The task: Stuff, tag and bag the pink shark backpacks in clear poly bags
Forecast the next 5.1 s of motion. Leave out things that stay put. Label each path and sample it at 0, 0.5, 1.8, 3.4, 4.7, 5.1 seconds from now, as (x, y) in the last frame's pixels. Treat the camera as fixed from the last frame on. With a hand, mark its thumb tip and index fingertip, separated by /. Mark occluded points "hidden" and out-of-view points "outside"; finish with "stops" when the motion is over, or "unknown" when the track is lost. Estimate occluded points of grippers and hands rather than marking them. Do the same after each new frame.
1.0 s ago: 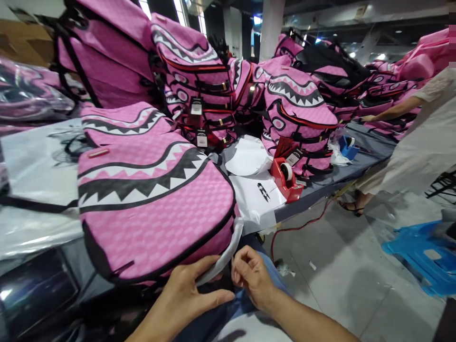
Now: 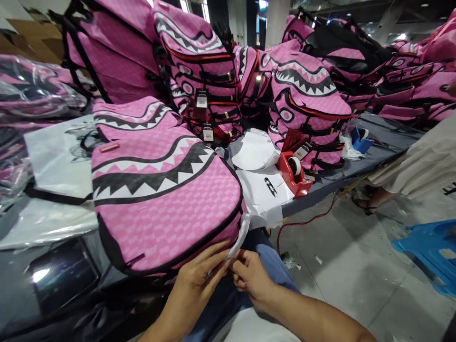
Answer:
pink shark backpack: (167, 201) (169, 202) (178, 200) (176, 202) (142, 197) (165, 194)
left hand: (229, 264)/(237, 254) (222, 270)/(235, 251) (180, 271)/(192, 266) (88, 188)/(90, 191) outside (120, 137)/(127, 148)
right hand: (222, 265)/(224, 262) (246, 257)/(241, 249) (239, 205)/(242, 199) (173, 235)/(151, 216) (79, 160)/(63, 156) unknown

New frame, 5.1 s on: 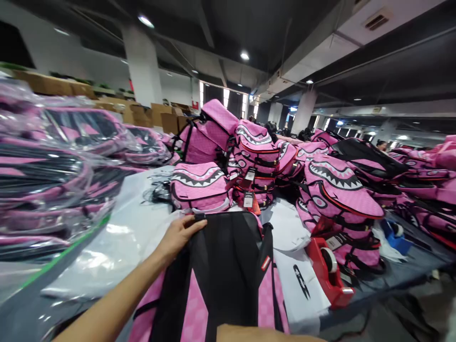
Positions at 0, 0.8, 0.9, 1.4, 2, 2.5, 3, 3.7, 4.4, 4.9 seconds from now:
pink shark backpack: (217, 280) (205, 268) (202, 271) (208, 285) (217, 274) (220, 286) (214, 300) (211, 274) (205, 305) (215, 299)
left hand: (208, 220)/(203, 223) (260, 231)/(264, 235) (259, 234)/(262, 233) (259, 229)/(267, 226) (208, 248)/(200, 243) (202, 259)/(202, 240) (214, 237)/(207, 230) (223, 244)/(222, 230) (219, 236)/(219, 227) (225, 337)/(239, 307)

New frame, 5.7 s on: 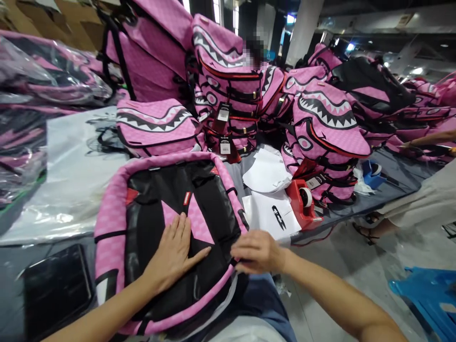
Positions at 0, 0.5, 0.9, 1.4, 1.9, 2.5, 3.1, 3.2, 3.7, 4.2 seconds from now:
pink shark backpack: (172, 237) (175, 236) (172, 239) (154, 246) (150, 253) stops
white tissue paper sheet: (272, 216) (272, 216) (272, 216) (272, 216) (271, 217) (275, 273) (266, 304) (280, 289) (264, 298) (262, 274)
left hand: (205, 249)/(189, 218) (208, 245)/(196, 214) (209, 259)/(222, 237) (191, 272)/(207, 247) (215, 264)/(228, 243) (264, 267)/(262, 271) (247, 312)/(252, 293) (232, 322)/(240, 305) (230, 301)/(222, 287) unknown
right hand: (227, 261)/(222, 248) (218, 266)/(224, 255) (244, 274)/(242, 257) (238, 291)/(240, 281) (261, 226)/(268, 229) (295, 285)/(280, 242) (272, 269)/(273, 273) (288, 258)/(287, 263) (250, 276)/(248, 276) (248, 257)/(254, 262)

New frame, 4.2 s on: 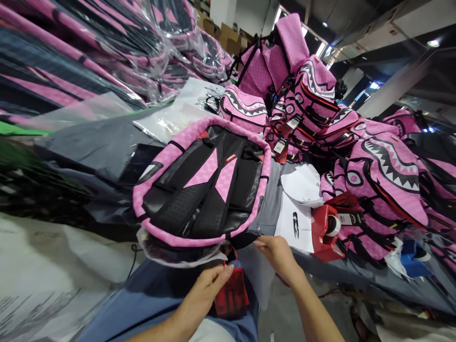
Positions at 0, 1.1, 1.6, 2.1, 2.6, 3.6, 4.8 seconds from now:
white tissue paper sheet: (258, 271) (247, 258) (261, 245) (258, 248) (232, 251) (223, 257) hidden
right hand: (257, 242)/(258, 252) (237, 243)/(232, 240) (230, 242)/(229, 248) (226, 262)/(220, 256) (236, 243)/(233, 242) (226, 249)/(224, 253) (266, 269)/(269, 260)

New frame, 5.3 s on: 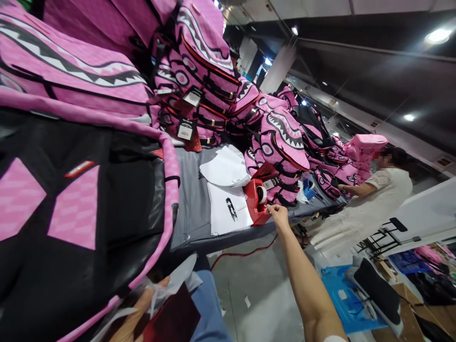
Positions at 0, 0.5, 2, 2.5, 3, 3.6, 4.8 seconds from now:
pink shark backpack: (68, 219) (68, 219) (68, 219) (68, 219) (68, 219) (95, 203) (114, 197)
white tissue paper sheet: hidden (176, 281) (158, 290) (162, 293) hidden hidden hidden
red hang tags: hidden (172, 325) (163, 330) (169, 326) hidden hidden hidden
right hand: (267, 201)/(269, 210) (242, 223)/(244, 235) (151, 283)/(158, 282) (145, 288)/(159, 296) (193, 207)/(197, 214) (65, 107)/(60, 105) outside

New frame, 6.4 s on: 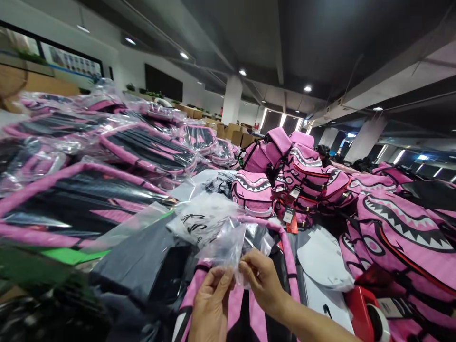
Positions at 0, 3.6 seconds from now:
clear poly bag: (217, 237) (247, 297)
right hand: (242, 259)/(242, 273) outside

